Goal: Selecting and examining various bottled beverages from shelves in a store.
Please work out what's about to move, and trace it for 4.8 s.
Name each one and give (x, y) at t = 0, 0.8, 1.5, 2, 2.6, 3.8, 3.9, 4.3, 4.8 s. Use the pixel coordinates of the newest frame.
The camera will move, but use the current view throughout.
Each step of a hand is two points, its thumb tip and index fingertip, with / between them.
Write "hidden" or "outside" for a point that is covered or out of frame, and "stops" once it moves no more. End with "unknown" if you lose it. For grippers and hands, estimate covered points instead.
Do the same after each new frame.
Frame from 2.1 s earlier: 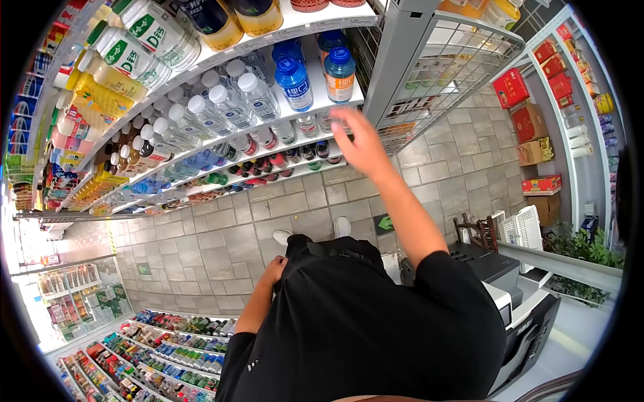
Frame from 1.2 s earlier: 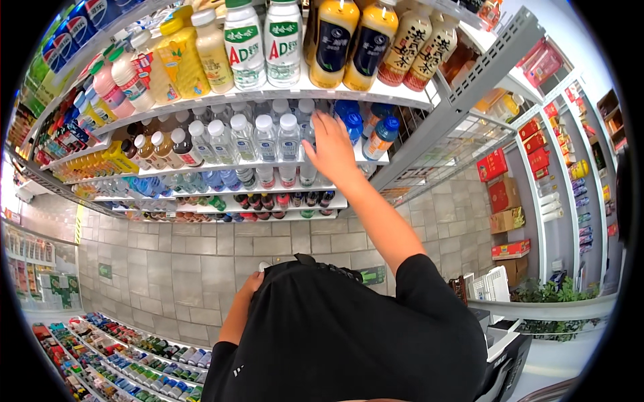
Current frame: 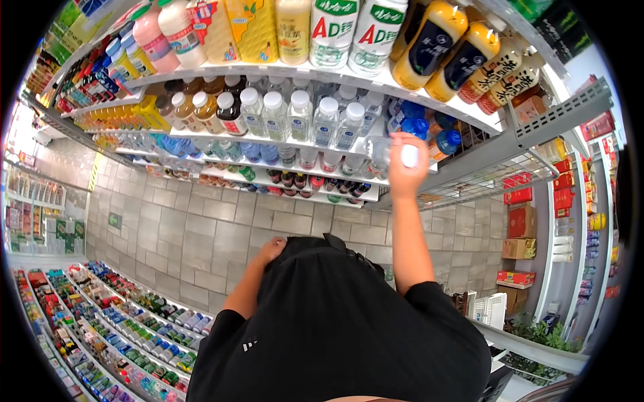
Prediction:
clear water bottle with white cap: (388, 152) (378, 215) (378, 195) (416, 213) (438, 234) (374, 220) (369, 205) (378, 142) (370, 140)
left hand: (285, 241)/(283, 242) (360, 246)/(362, 234) (361, 221)/(371, 226) (405, 246)/(400, 236) (433, 268)/(423, 254) (363, 249)/(354, 223) (352, 228)/(342, 194) (268, 240)/(260, 234) (252, 245)/(248, 242)
right hand: (395, 140)/(401, 142) (418, 178)/(409, 186) (420, 172)/(382, 161) (433, 214)/(408, 198) (470, 214)/(437, 215) (390, 208)/(397, 191) (390, 198)/(398, 181) (388, 138)/(401, 127) (375, 130)/(389, 119)

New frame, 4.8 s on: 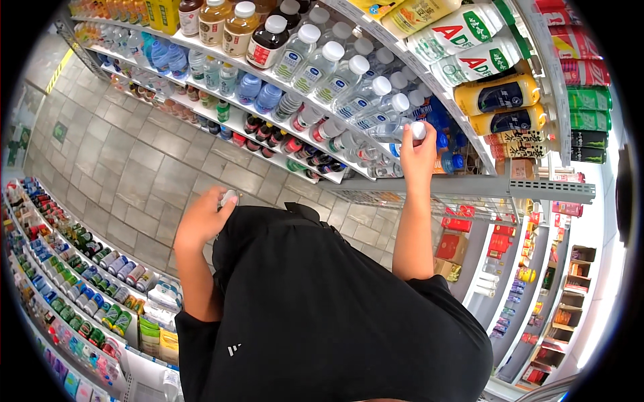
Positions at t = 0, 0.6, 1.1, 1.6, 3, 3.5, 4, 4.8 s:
brown tea bottle with black cap and white label: (190, 16) (190, 16) (190, 16) (190, 16) (190, 16) (190, 17) (106, 32) (152, 24)
left hand: (233, 199)/(224, 193) (214, 219)/(207, 214) (83, 141)/(96, 132) (168, 104)/(173, 103) (180, 18)/(175, 7) (197, 25)/(189, 8) (93, 30)/(136, 18) (159, 36)/(155, 13)
right hand: (407, 127)/(420, 123) (404, 127)/(427, 124) (390, 166)/(411, 161) (351, 214)/(365, 209) (246, 184)/(254, 182) (226, 206)/(236, 206) (164, 145)/(180, 139) (116, 131)/(140, 102)

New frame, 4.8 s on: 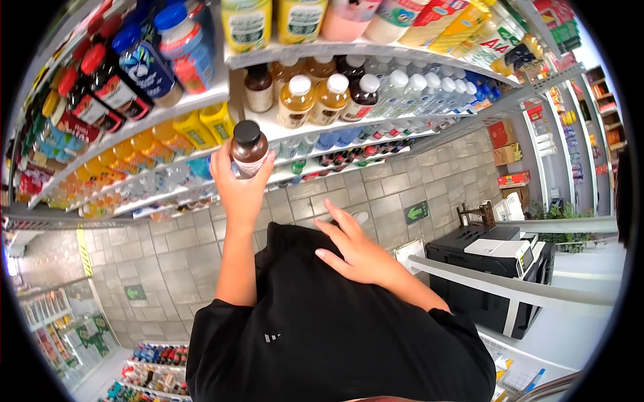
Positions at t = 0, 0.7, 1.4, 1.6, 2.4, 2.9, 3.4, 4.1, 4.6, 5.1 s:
brown tea bottle with black cap and white label: (249, 152) (252, 114) (258, 114) stops
left hand: (270, 156)/(234, 140) (273, 119)/(244, 107) (273, 127)/(249, 108) (273, 126)/(251, 107) (272, 139)/(248, 115) (269, 155)/(244, 126) (268, 156)/(246, 128) stops
right hand: (322, 255)/(320, 219) (360, 266)/(363, 264) (357, 272)/(360, 272) (354, 279)/(357, 278) (350, 285)/(353, 283) (350, 279)/(354, 280) (349, 277)/(352, 277) stops

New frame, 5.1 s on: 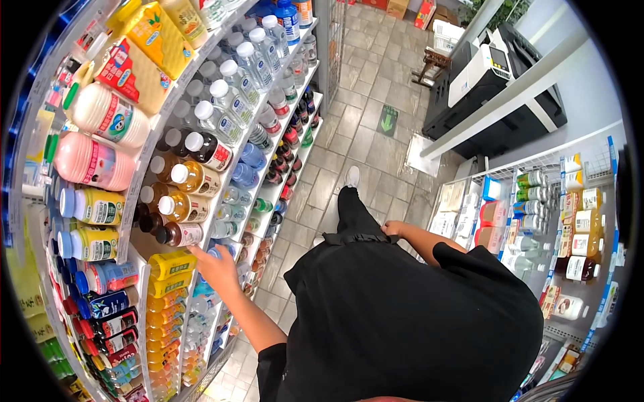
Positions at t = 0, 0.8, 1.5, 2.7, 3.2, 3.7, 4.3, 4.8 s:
left hand: (217, 247)/(189, 246) (212, 248)/(183, 250) (214, 248)/(185, 249) (221, 283)/(193, 285) (291, 271)/(287, 269) (349, 314)/(356, 312) (301, 284)/(304, 282) (365, 313)/(368, 313)
right hand: (379, 229)/(384, 231) (381, 227)/(387, 227) (383, 226)/(388, 226) (380, 213)/(384, 207) (384, 199)/(389, 194) (320, 218)/(325, 214) (168, 300)/(136, 268) (158, 298)/(139, 257)

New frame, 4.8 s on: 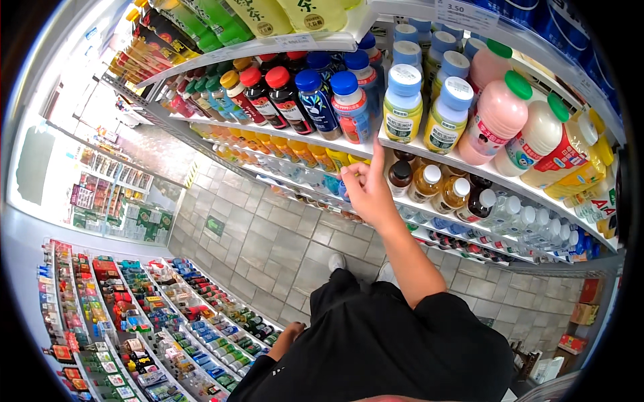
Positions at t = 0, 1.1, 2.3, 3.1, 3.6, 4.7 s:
maroon Costa coffee bottle: (197, 102) (197, 102) (197, 101) (166, 171) (272, 225) (281, 228)
left hand: (307, 322)/(306, 324) (292, 262)/(288, 263) (191, 88)/(183, 80) (127, 154)/(138, 137) (276, 191)/(286, 199) (273, 232)/(282, 191)
right hand: (343, 174)/(378, 141) (327, 258)/(343, 244) (310, 260)/(324, 247) (273, 247)/(278, 222) (252, 258)/(266, 216) (265, 273)/(296, 217)

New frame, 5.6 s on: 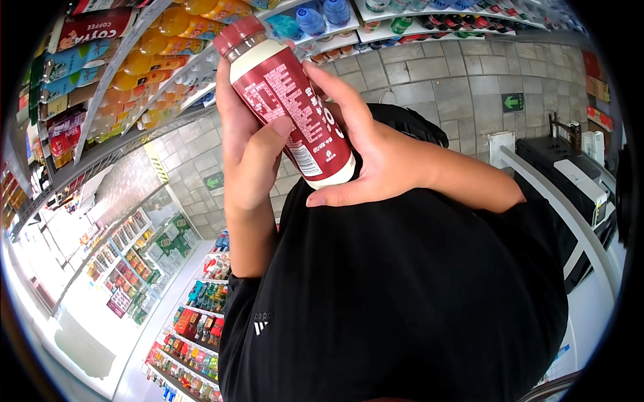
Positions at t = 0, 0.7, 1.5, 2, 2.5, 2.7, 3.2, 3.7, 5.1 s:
maroon Costa coffee bottle: (289, 109) (307, 112) (332, 113) (352, 129) (418, 127) (449, 123) (450, 114) (449, 111) (434, 96)
left hand: (283, 111)/(249, 41) (302, 140)/(246, 58) (344, 136)/(278, 63) (350, 124)/(297, 72) (383, 111)/(386, 51) (409, 102)/(409, 46) (418, 82)/(406, 38) (417, 77)/(399, 39) (417, 78)/(379, 36)
right hand: (317, 203)/(304, 64) (337, 186)/(320, 67) (350, 184)/(347, 78) (391, 176)/(370, 93) (432, 135)/(437, 72) (478, 150)/(472, 75) (467, 124)/(476, 81) (471, 147)/(472, 113) (439, 155)/(458, 73)

